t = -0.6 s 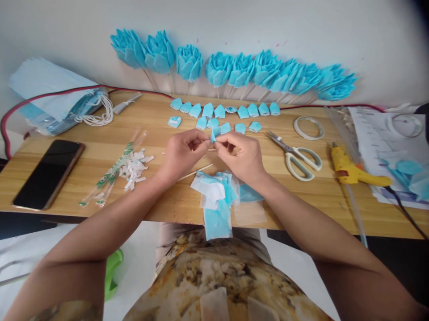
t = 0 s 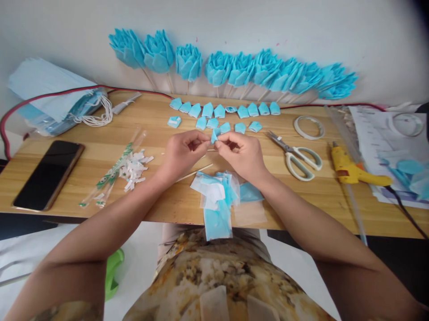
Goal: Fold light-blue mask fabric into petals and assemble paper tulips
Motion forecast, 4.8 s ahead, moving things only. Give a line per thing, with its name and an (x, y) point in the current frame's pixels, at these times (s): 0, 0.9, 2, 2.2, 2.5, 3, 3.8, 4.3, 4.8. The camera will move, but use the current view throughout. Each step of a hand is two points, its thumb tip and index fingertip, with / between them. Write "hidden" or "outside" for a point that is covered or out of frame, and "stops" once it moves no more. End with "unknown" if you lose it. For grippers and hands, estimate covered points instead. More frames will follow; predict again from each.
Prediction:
light-blue joined petal cluster: (215, 135) (215, 136) (225, 126) (222, 128) (222, 128) (223, 133) (233, 133) (237, 127) (237, 129)
left hand: (207, 144)/(209, 147) (208, 144)/(211, 147) (146, 125)/(152, 128) (133, 137)/(137, 146) (132, 145)/(132, 145) (141, 132)/(138, 141) (228, 136)/(219, 140) (228, 128)/(219, 136) (227, 138)/(230, 138)
right hand: (218, 144)/(217, 149) (217, 145)/(218, 148) (230, 132)/(232, 136) (228, 134)/(230, 138) (227, 135)/(230, 139) (232, 138)/(235, 144) (242, 137)/(239, 142) (240, 136)/(242, 144) (239, 140)/(241, 147)

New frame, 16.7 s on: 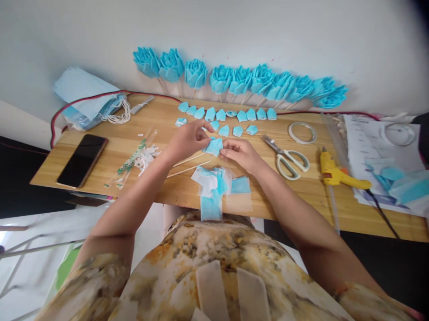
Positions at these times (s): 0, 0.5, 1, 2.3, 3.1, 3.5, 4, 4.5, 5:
left hand: (207, 142)/(211, 135) (211, 138)/(214, 132) (210, 138)/(215, 132) (215, 144)/(220, 138) (216, 146)/(224, 136) (222, 142)/(225, 132) (215, 147)/(221, 128) (218, 149)/(222, 129) (217, 149)/(217, 127)
right hand: (218, 152)/(223, 157) (219, 150)/(223, 156) (220, 150)/(224, 155) (219, 146)/(222, 146) (218, 147)/(221, 145) (224, 144)/(226, 144) (223, 143)/(221, 140) (223, 145)/(224, 145) (223, 143)/(226, 144)

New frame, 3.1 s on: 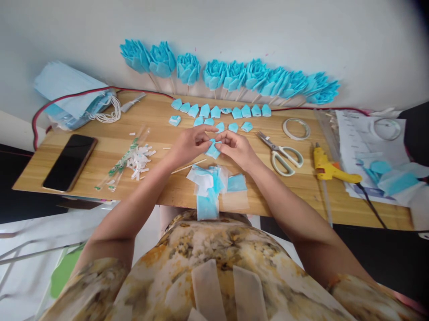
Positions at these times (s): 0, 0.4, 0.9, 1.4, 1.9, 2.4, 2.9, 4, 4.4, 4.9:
light-blue joined petal cluster: (213, 150) (216, 145) (214, 140) (216, 143) (212, 141) (172, 111) (152, 101) (176, 127) stops
folded light-blue fabric petal: (175, 119) (175, 119) (175, 119) (175, 119) (175, 119) (173, 119) (171, 119) (200, 125) (203, 131) (207, 141)
left hand: (211, 144)/(218, 134) (216, 140)/(219, 130) (210, 145)/(215, 125) (213, 147)/(217, 127) (212, 147)/(212, 125) (168, 119)/(161, 100) (151, 110)/(141, 97) (197, 122)/(195, 140) (200, 134)/(197, 142) (201, 134)/(200, 140)
right hand: (213, 145)/(216, 142) (218, 142)/(221, 142) (218, 141)/(216, 138) (218, 143)/(219, 143) (218, 141)/(221, 142) (196, 112)/(189, 111) (177, 121)/(178, 122) (211, 132)/(207, 136) (216, 125)/(211, 127) (214, 140)/(215, 145)

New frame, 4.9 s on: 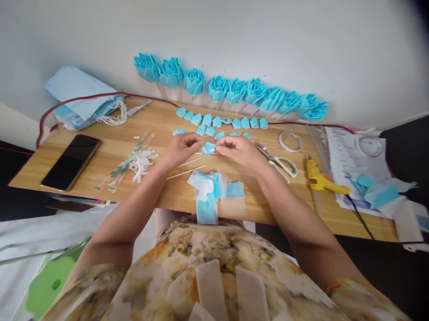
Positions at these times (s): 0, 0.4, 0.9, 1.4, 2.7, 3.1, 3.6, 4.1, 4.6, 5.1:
folded light-blue fabric petal: (209, 148) (214, 138) (213, 140) (215, 139) (210, 144) (208, 143) (215, 138) stops
left hand: (204, 142)/(202, 147) (209, 144)/(211, 149) (209, 145)/(210, 149) (207, 146)/(212, 149) (213, 149)/(206, 151) (210, 147)/(202, 152) (212, 141)/(205, 146) (210, 147)/(211, 149) stops

